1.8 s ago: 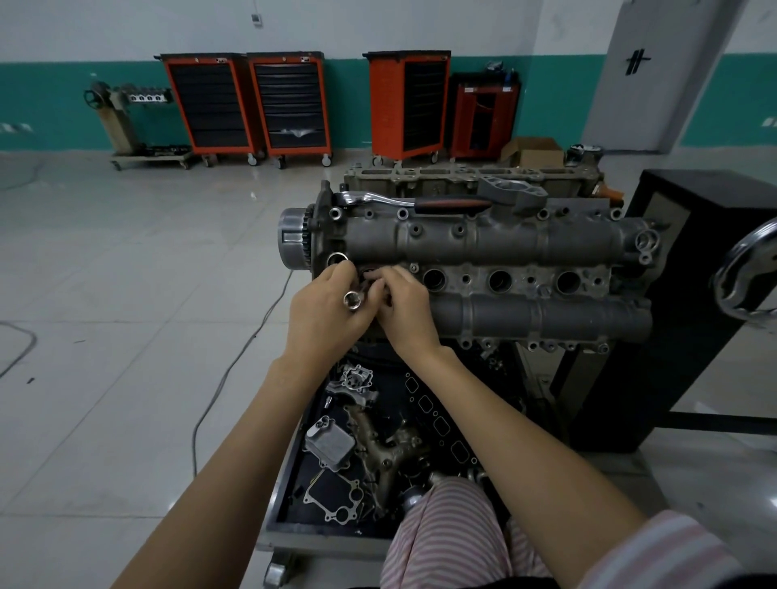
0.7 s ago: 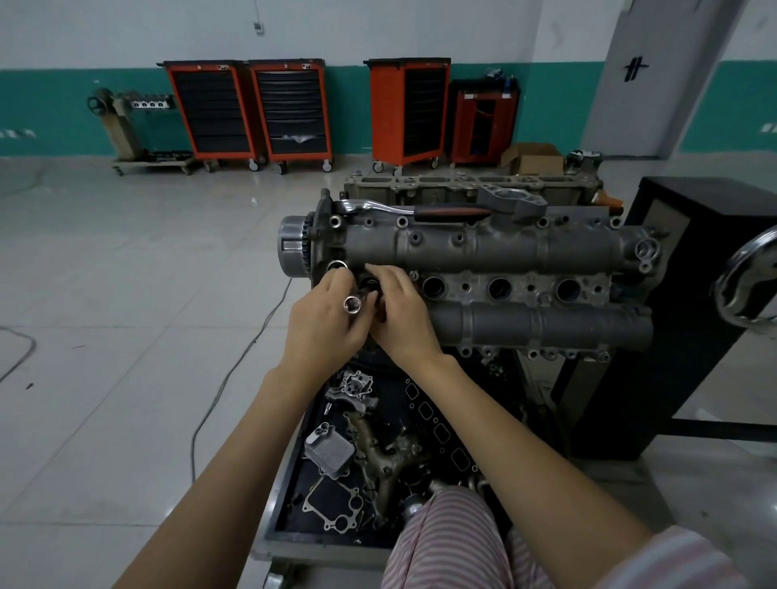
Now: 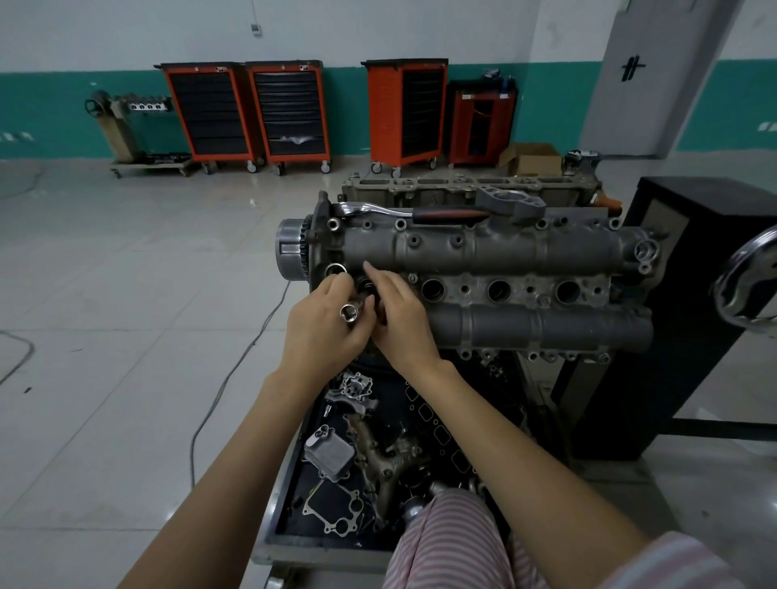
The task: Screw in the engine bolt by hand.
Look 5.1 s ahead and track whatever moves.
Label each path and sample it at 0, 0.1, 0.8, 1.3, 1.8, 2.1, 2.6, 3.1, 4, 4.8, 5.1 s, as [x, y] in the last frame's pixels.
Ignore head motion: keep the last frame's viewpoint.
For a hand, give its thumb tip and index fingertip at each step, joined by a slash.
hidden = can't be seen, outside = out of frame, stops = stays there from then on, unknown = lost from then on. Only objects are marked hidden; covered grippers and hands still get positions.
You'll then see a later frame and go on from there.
right hand: [367, 303]/[366, 268] [369, 301]/[363, 281] [371, 300]/[367, 289] [368, 304]/[360, 283] [367, 307]/[360, 277] [365, 299]/[371, 297] [366, 299]/[369, 297] [367, 300]/[367, 295] [364, 307]/[362, 271] [365, 306]/[359, 274] [364, 299]/[366, 298]

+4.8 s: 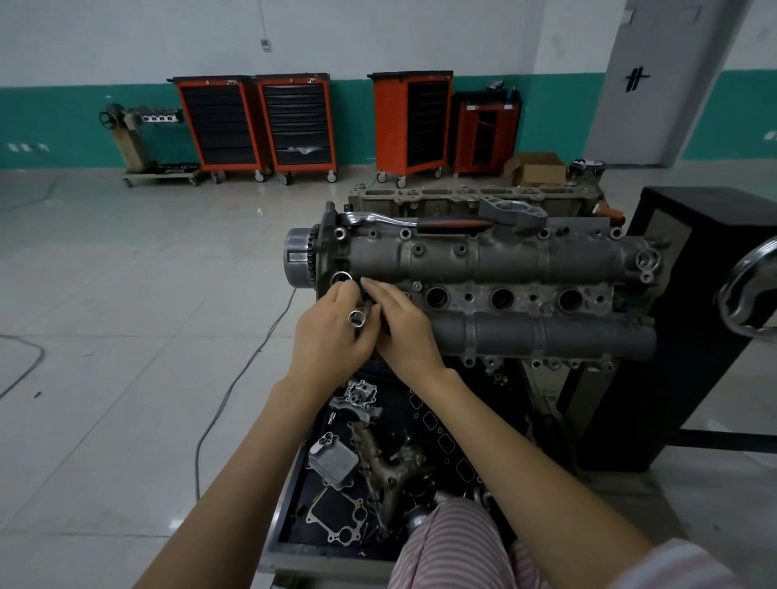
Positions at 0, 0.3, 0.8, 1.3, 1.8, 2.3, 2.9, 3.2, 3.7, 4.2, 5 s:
left hand: [373, 308]/[356, 312] [381, 294]/[349, 318] [372, 304]/[354, 311] [370, 308]/[354, 313] [372, 305]/[355, 318] [381, 296]/[351, 323] [385, 300]/[355, 320] [375, 301]/[355, 316] [377, 305]/[356, 326] [382, 303]/[355, 316] [373, 307]/[355, 316]
right hand: [370, 313]/[365, 281] [369, 306]/[372, 305] [373, 311]/[363, 290] [368, 320]/[362, 278] [370, 309]/[367, 289] [369, 305]/[374, 304] [370, 307]/[369, 298] [365, 313]/[363, 281] [373, 304]/[373, 301] [369, 313]/[362, 294] [365, 312]/[350, 302]

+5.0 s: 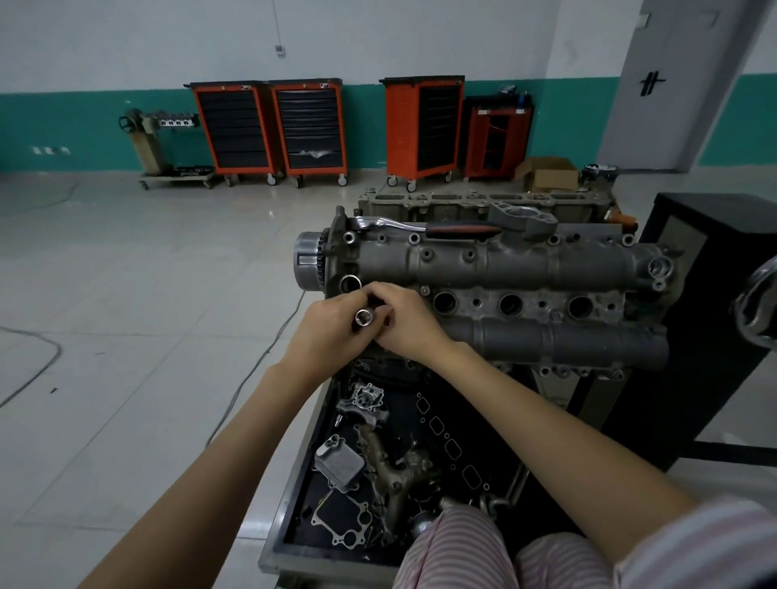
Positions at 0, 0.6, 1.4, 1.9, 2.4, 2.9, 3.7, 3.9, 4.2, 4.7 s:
right hand: [373, 316]/[358, 306] [374, 319]/[363, 300] [373, 307]/[370, 300] [370, 314]/[363, 287] [374, 312]/[373, 295] [373, 312]/[373, 305] [380, 310]/[380, 305] [370, 324]/[368, 290] [375, 312]/[371, 300] [372, 322]/[372, 281]

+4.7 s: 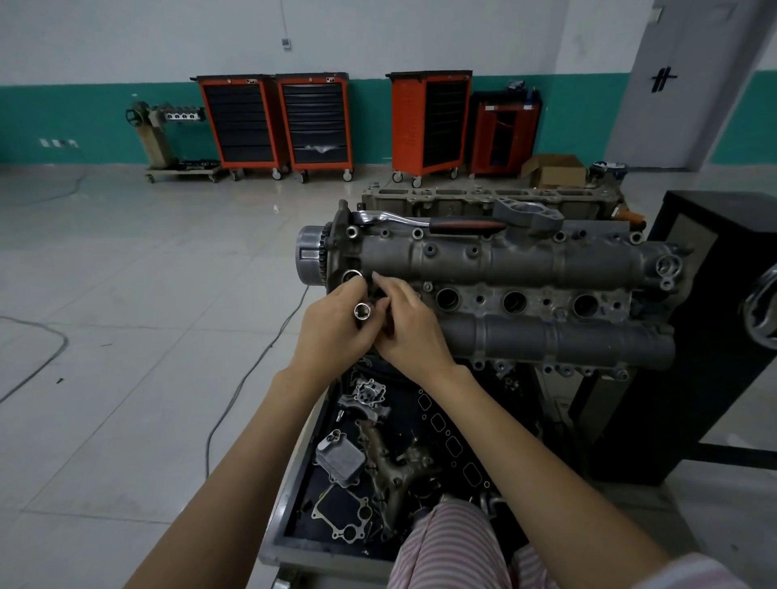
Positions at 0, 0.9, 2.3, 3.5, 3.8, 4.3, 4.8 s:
right hand: [374, 318]/[374, 276] [376, 311]/[367, 288] [379, 308]/[368, 277] [382, 307]/[385, 303] [375, 314]/[377, 279] [375, 306]/[385, 292] [382, 301]/[388, 301]

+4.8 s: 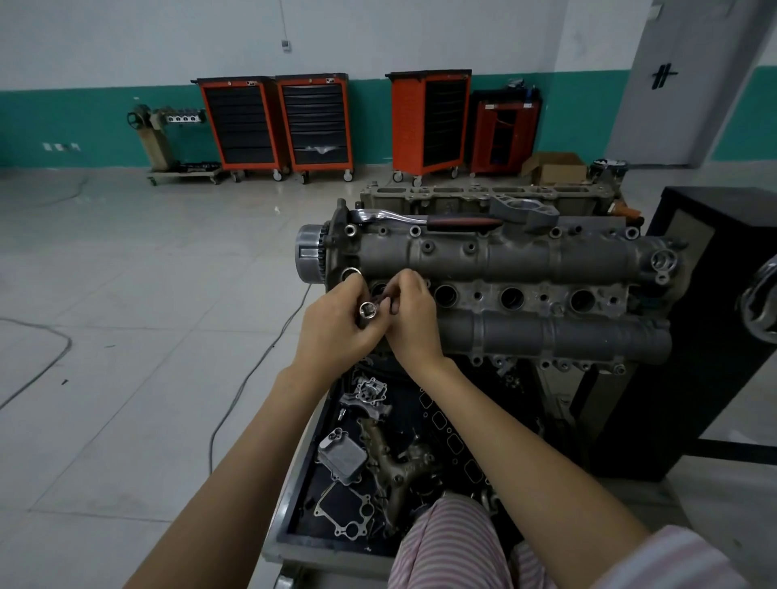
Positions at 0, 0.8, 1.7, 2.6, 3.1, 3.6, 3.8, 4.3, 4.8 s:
right hand: [380, 298]/[386, 298] [379, 301]/[380, 294] [376, 311]/[368, 278] [376, 303]/[385, 298] [380, 302]/[384, 303] [379, 304]/[374, 293] [378, 304]/[383, 297] [376, 303]/[380, 299] [377, 308]/[366, 279]

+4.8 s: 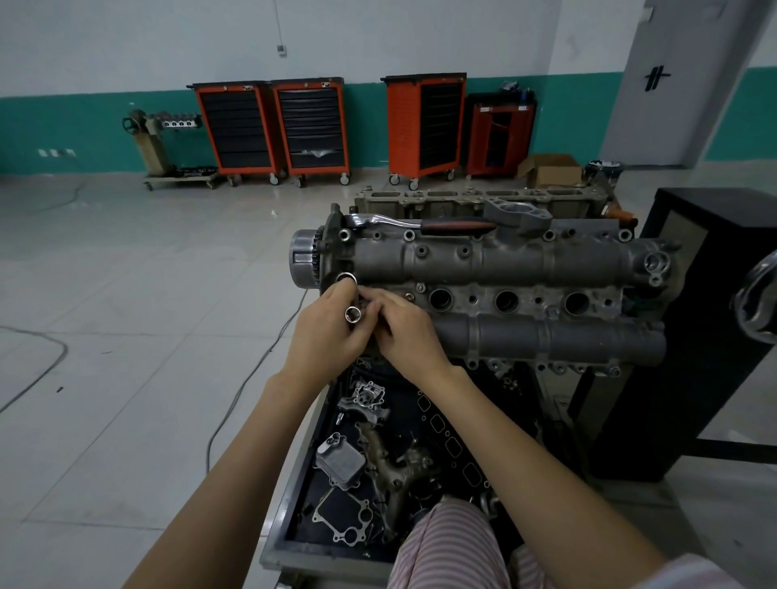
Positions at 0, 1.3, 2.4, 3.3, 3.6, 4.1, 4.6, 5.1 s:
chrome socket with extension bar: [354, 313] [350, 314] [424, 330] [441, 325] [434, 319] stops
left hand: [372, 303]/[350, 310] [367, 301]/[348, 314] [427, 305]/[415, 342] [454, 302]/[443, 327] [456, 299]/[433, 317] [465, 305]/[432, 326] [455, 301]/[434, 311] [454, 302]/[435, 329]
right hand: [372, 313]/[361, 284] [371, 313]/[373, 289] [476, 309]/[469, 294] [442, 307]/[449, 294] [443, 309]/[441, 294] [445, 305]/[446, 296] [447, 314]/[432, 290] [442, 305]/[453, 303]

